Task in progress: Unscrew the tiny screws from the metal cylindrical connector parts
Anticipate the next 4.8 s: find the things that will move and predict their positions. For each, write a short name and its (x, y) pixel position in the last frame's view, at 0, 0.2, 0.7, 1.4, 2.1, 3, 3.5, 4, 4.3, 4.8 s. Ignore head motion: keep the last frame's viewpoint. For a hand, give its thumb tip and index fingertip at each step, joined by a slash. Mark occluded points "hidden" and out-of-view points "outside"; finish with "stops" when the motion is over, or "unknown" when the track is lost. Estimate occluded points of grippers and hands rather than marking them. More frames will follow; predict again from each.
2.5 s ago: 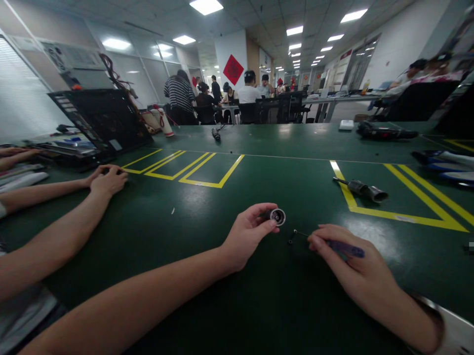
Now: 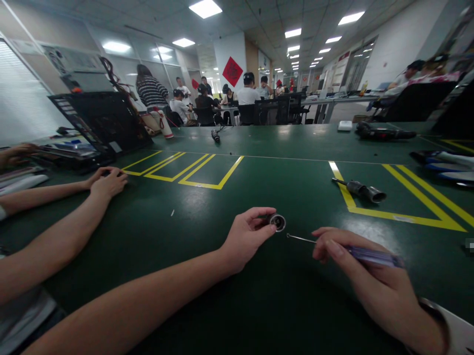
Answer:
purple-handled screwdriver: (363, 254) (344, 267) (332, 275) (331, 285) (340, 298) (312, 237) (356, 207) (386, 196) (385, 193) (405, 187)
metal cylindrical connector: (277, 223) (277, 226) (276, 232) (276, 232) (274, 231) (296, 232) (340, 201) (356, 200) stops
metal cylindrical connector: (373, 195) (373, 195) (373, 195) (373, 195) (373, 195) (373, 195) (377, 195) (381, 194) (377, 193) (388, 186)
left hand: (278, 229)/(277, 212) (279, 231)/(279, 214) (278, 232)/(281, 221) (277, 232)/(282, 223) (276, 232)/(280, 221) (299, 258)/(300, 223) (294, 258)/(299, 231) (293, 257)/(300, 234) (293, 258)/(299, 233) (293, 253)/(297, 228)
right hand: (325, 244)/(314, 254) (314, 255)/(300, 248) (306, 265)/(290, 253) (306, 272)/(288, 260) (310, 278)/(288, 259) (307, 240)/(295, 228) (349, 209)/(345, 199) (371, 195)/(376, 187) (369, 192)/(376, 191) (375, 186)/(390, 185)

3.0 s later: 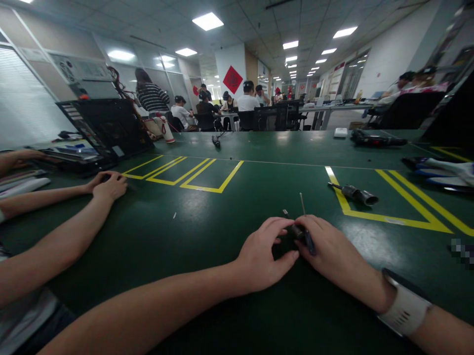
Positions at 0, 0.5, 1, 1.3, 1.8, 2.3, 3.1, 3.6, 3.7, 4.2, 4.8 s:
purple-handled screwdriver: (309, 238) (350, 210) (378, 199) (378, 197) (395, 190) (301, 218) (339, 180) (321, 192) (307, 191) (246, 177) (345, 221)
metal cylindrical connector: (294, 233) (336, 204) (351, 203) (351, 203) (351, 203) (351, 203) (351, 203) (310, 196) (298, 196) (273, 195) (238, 195)
metal cylindrical connector: (348, 191) (348, 191) (348, 191) (348, 191) (348, 191) (348, 191) (333, 187) (318, 192) (304, 194) (278, 193) (249, 192)
metal cylindrical connector: (367, 198) (369, 198) (372, 197) (369, 197) (377, 189) (279, 232) (267, 223) (266, 223) (264, 221) (239, 209) (268, 234)
left hand: (297, 256)/(298, 224) (292, 256)/(297, 231) (291, 256)/(297, 234) (291, 256)/(297, 233) (291, 252)/(295, 229) (271, 231)/(281, 219) (264, 227)/(270, 218) (266, 227)/(270, 219) (265, 226)/(269, 218) (248, 210)/(249, 203) (275, 234)/(278, 228)
right hand: (304, 240)/(293, 229) (343, 211)/(340, 202) (364, 198)/(369, 190) (363, 196)/(369, 195) (367, 190)/(381, 189) (280, 223)/(281, 218) (333, 187)/(330, 178) (309, 201)/(313, 194) (297, 201)/(301, 194) (239, 191)/(241, 186) (315, 205)/(309, 228)

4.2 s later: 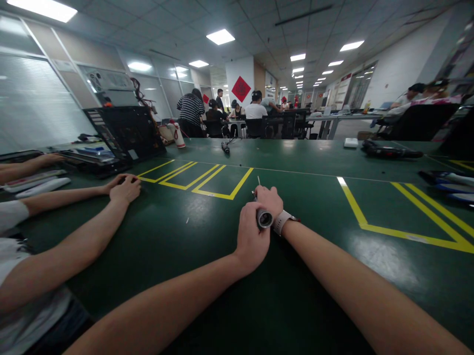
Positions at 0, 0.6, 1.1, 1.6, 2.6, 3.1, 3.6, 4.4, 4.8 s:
purple-handled screwdriver: (259, 184) (373, 235) (418, 290) (356, 258) (367, 265) (395, 293) (365, 261) (367, 260) (370, 260)
metal cylindrical connector: (289, 204) (255, 203) stops
metal cylindrical connector: (293, 202) (263, 199) stops
metal cylindrical connector: (264, 218) (292, 244) (310, 243) (308, 247) (310, 251) stops
left hand: (264, 218)/(267, 211) (294, 245)/(298, 239) (326, 250)/(314, 247) (322, 249)/(311, 249) (304, 251)/(310, 245) (312, 256)/(317, 251) (315, 258)/(317, 254) (310, 256)/(317, 253) (309, 254)/(316, 253)
right hand: (252, 198)/(254, 193) (339, 218)/(331, 241) (363, 267)/(362, 280) (358, 248)/(353, 258) (361, 250)/(363, 263) (357, 274)/(349, 279) (361, 246)/(360, 259) (357, 245)/(357, 255) (360, 244)/(361, 254)

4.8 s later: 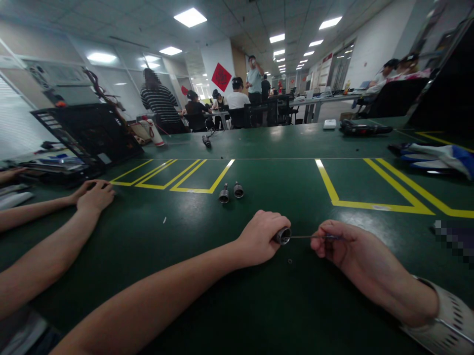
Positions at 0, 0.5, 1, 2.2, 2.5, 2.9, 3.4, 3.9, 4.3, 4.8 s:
purple-handled screwdriver: (327, 237) (337, 237) (338, 239) (352, 257) (330, 271) (317, 237) (317, 239) (322, 239) (335, 242) (344, 242)
right hand: (320, 223)/(320, 232) (327, 224)/(330, 236) (323, 226)/(325, 239) (319, 241)/(313, 252) (308, 266)/(298, 272) (316, 227)/(313, 241) (314, 229)/(312, 244) (317, 227)/(316, 240) (320, 229)/(322, 246) (319, 230)/(322, 248)

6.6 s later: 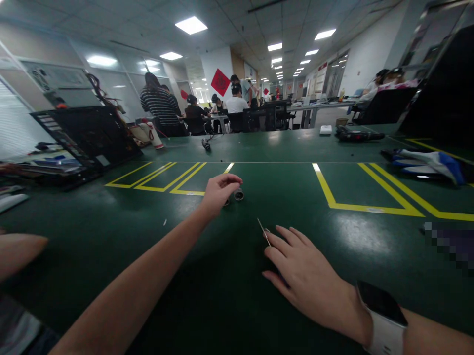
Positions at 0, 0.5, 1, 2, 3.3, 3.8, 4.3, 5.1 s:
purple-handled screwdriver: (267, 238) (271, 212) (335, 185) hidden (347, 260) (338, 258) (311, 241) (325, 240)
metal cylindrical connector: (226, 200) (226, 200) (225, 198) (224, 196) (275, 236) stops
left hand: (239, 184)/(241, 182) (218, 184)/(220, 184) (226, 190)/(225, 191) (228, 189)/(226, 188) (287, 246)/(280, 237) (279, 238)/(277, 237) (275, 235)/(275, 237) (271, 235)/(275, 234)
right hand: (269, 272)/(265, 260) (279, 232)/(270, 231) (335, 197)/(331, 198) (365, 188)/(367, 192) (312, 240)/(318, 270) (309, 239)/(312, 267) (306, 225)/(303, 246) (316, 221)/(323, 245)

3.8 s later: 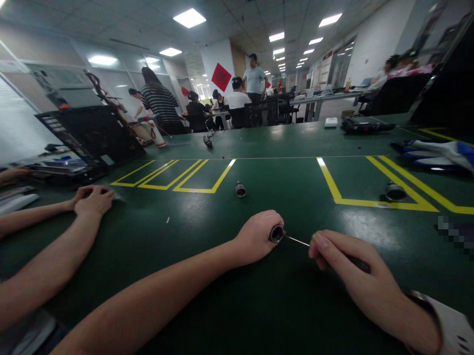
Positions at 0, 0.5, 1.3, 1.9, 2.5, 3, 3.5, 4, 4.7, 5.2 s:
purple-handled screwdriver: (344, 258) (315, 239) (331, 238) (331, 237) (336, 237) (316, 242) (319, 235) (331, 238) (329, 268) (341, 259)
left hand: (282, 235)/(280, 234) (278, 233)/(278, 234) (273, 232)/(277, 231) (286, 244)/(285, 240) (277, 239)/(279, 230) (280, 243)/(284, 240) (277, 236)/(280, 233) (277, 235)/(281, 231) (279, 240)/(283, 237) (278, 241)/(284, 239)
right hand: (313, 237)/(316, 267) (310, 223)/(307, 244) (320, 218)/(328, 243) (318, 218)/(322, 240) (327, 216)/(331, 243) (309, 226)/(307, 250) (313, 217)/(308, 235) (318, 218)/(321, 241) (301, 252)/(299, 269) (310, 240)/(310, 264)

